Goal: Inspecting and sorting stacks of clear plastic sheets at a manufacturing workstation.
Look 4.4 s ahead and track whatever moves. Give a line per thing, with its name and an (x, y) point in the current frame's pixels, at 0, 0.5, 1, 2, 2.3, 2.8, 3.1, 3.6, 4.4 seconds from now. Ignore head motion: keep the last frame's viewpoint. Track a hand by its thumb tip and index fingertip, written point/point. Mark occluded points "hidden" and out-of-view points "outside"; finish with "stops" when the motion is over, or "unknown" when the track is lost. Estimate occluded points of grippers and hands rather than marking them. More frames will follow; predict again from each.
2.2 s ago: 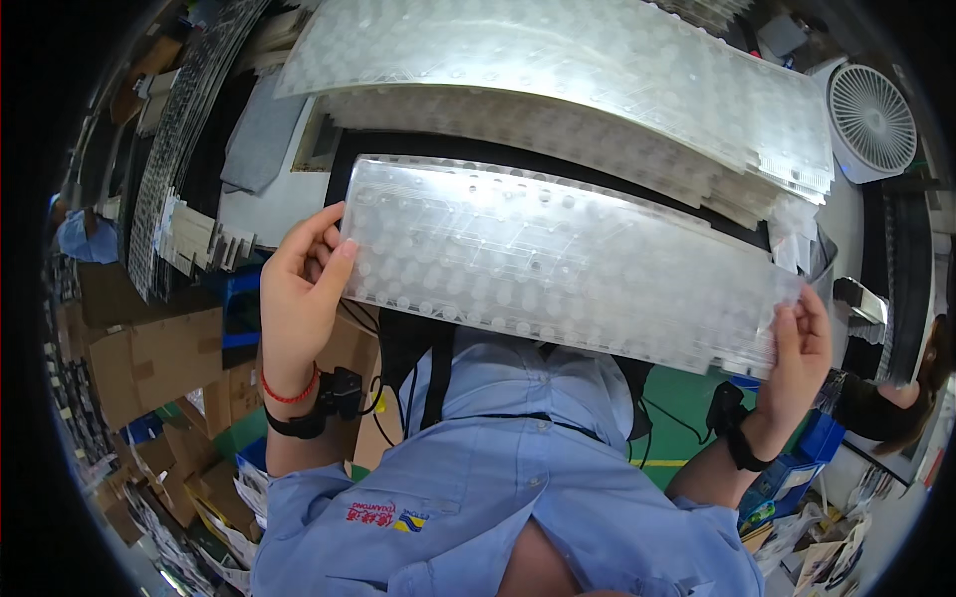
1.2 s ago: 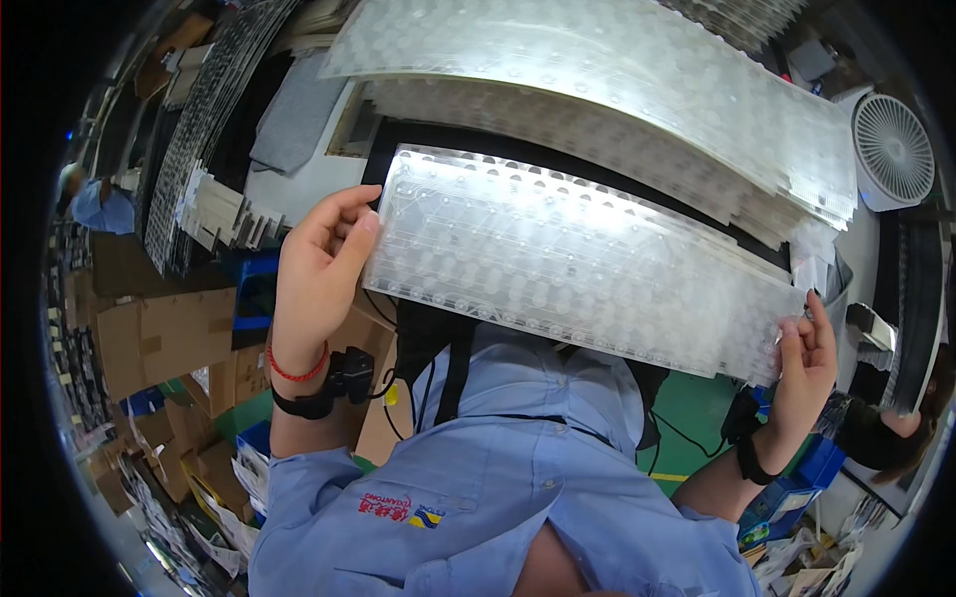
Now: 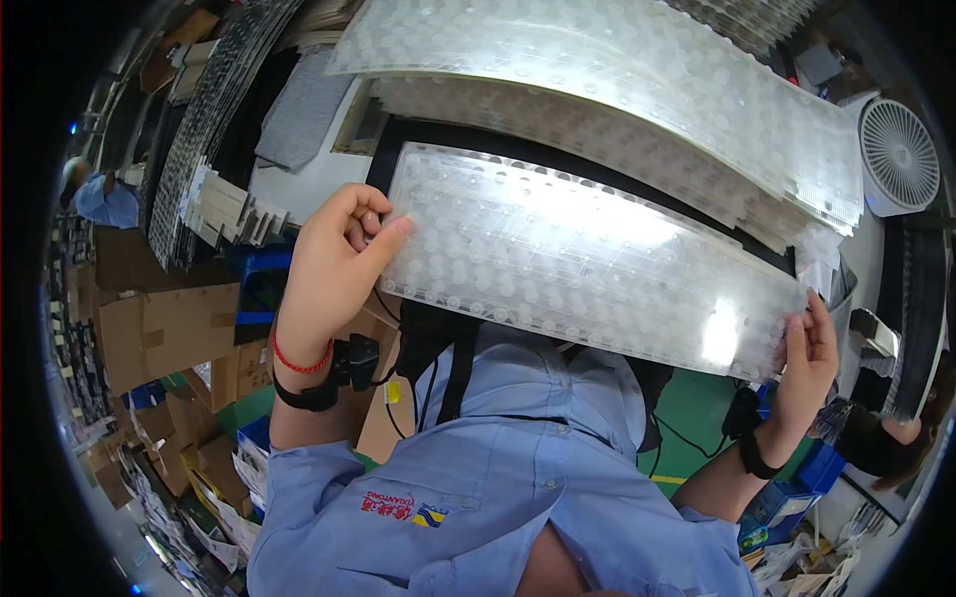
clear plastic sheet: (612, 45) (612, 45) (612, 45) (661, 85) (615, 280) (609, 262) (602, 255) (600, 254) (598, 246)
left hand: (403, 228)/(387, 220) (432, 299)/(388, 171) (422, 289)/(389, 178) (354, 114)/(393, 61) (378, 249)/(416, 227) (432, 300)/(439, 254) (438, 301)/(398, 192) (446, 296)/(408, 192) (454, 306)/(412, 192)
right hand: (791, 321)/(809, 292) (752, 324)/(811, 293) (712, 362)/(811, 284) (864, 302)/(858, 253) (836, 329)/(834, 281) (793, 326)/(819, 287) (787, 315)/(804, 289) (796, 317)/(811, 292) (786, 310)/(809, 275)

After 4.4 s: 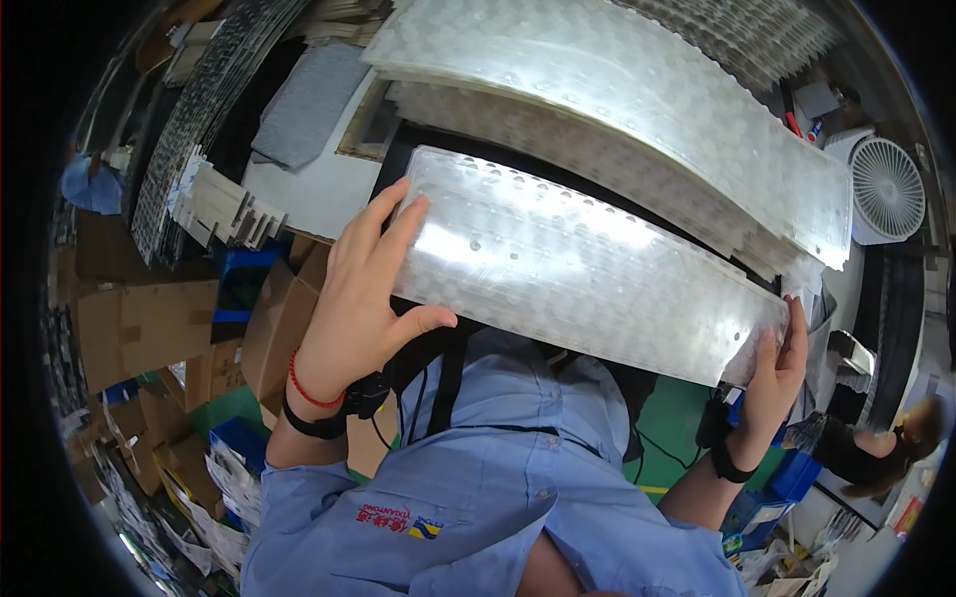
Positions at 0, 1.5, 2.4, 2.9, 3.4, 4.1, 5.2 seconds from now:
clear plastic sheet: (624, 78) (594, 290) (580, 287) (578, 278) (569, 290) (583, 277) (575, 269)
left hand: (458, 323)/(420, 204) (395, 306)/(404, 265) (360, 234)/(355, 200) (365, 237)/(364, 203) (342, 276)/(324, 236) (362, 245)/(352, 212) (367, 222)/(374, 193)
right hand: (771, 331)/(793, 299) (765, 362)/(784, 328) (778, 352)/(779, 342) (781, 349)/(780, 340) (794, 375)/(795, 367) (789, 343)/(786, 334) (790, 336)/(789, 326)

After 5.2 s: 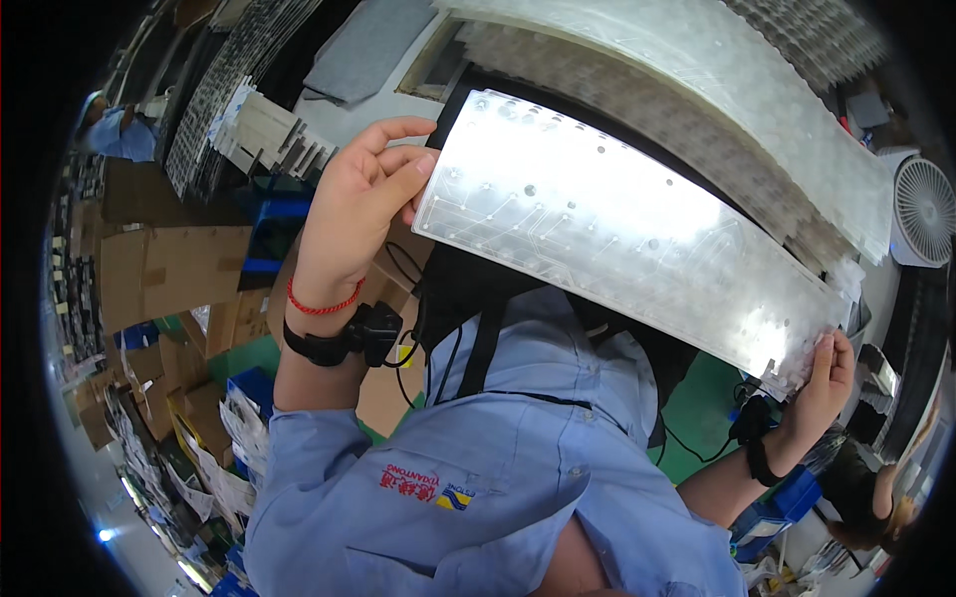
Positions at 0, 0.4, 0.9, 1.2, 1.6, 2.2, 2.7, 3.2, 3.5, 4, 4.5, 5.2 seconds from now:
clear plastic sheet: (627, 239) (631, 237) (636, 233) (636, 227) (645, 229) (665, 248) (674, 248) (667, 246) (670, 244) (672, 248) (687, 260) (684, 274)
left hand: (426, 159)/(435, 133) (435, 158)/(434, 125) (436, 154)/(430, 126) (467, 189)/(447, 126) (476, 259)/(447, 132) (485, 253)/(446, 124) (481, 244)/(458, 130) (480, 244)/(455, 129) (500, 247)/(464, 128) (498, 243)/(459, 130) (481, 244)/(465, 134) (644, 242)/(675, 210)
right hand: (826, 341)/(825, 331) (831, 343)/(831, 332) (831, 348)/(830, 336) (828, 350)/(832, 337) (737, 384)/(823, 320) (750, 368)/(814, 335) (762, 364)/(829, 326) (778, 361)/(821, 334) (803, 355)/(822, 332) (807, 356)/(826, 337) (816, 375)/(841, 362) (675, 319)/(704, 266)

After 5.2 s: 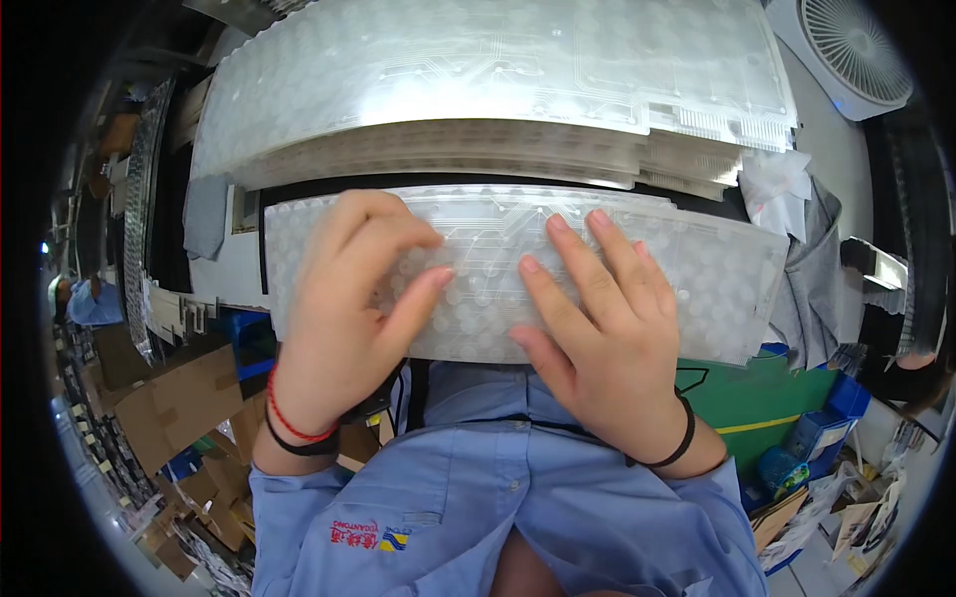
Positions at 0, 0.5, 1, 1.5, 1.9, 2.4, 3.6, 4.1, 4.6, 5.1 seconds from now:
clear plastic sheet: (526, 278) (535, 276) (531, 282) (530, 279) (530, 278) (529, 278) (425, 270) (397, 258) (374, 266) (403, 264)
left hand: (431, 282)/(441, 234) (477, 262)/(478, 190) (469, 250)/(461, 200) (483, 242)/(478, 165) (486, 245)/(480, 162) (479, 208)/(478, 160) (411, 444)/(399, 425) (344, 349)/(316, 330) (295, 332)/(280, 312) (320, 335)/(308, 309)
right hand: (524, 335)/(529, 267) (524, 331)/(533, 267) (525, 332)/(534, 268) (526, 332)/(534, 269) (526, 332)/(536, 269) (524, 332)/(533, 269) (472, 376)/(445, 289) (439, 346)/(393, 293) (425, 340)/(399, 287) (426, 304)/(407, 257)

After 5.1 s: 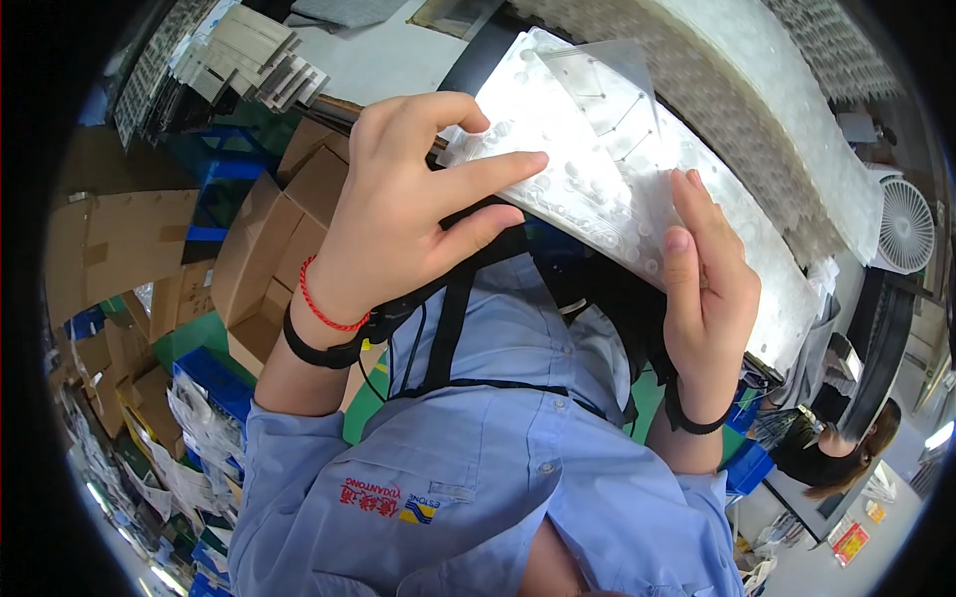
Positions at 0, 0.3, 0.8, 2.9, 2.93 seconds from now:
clear plastic sheet: (665, 191) (674, 192) (660, 191) (680, 206) (680, 206)
left hand: (491, 203)/(511, 165) (484, 216)/(490, 177) (490, 178)/(497, 150) (577, 417)/(609, 396) (577, 414)/(608, 391)
right hand: (667, 235)/(669, 188) (677, 233)/(692, 169) (618, 261)/(666, 172) (621, 266)/(660, 186) (623, 263)/(657, 188)

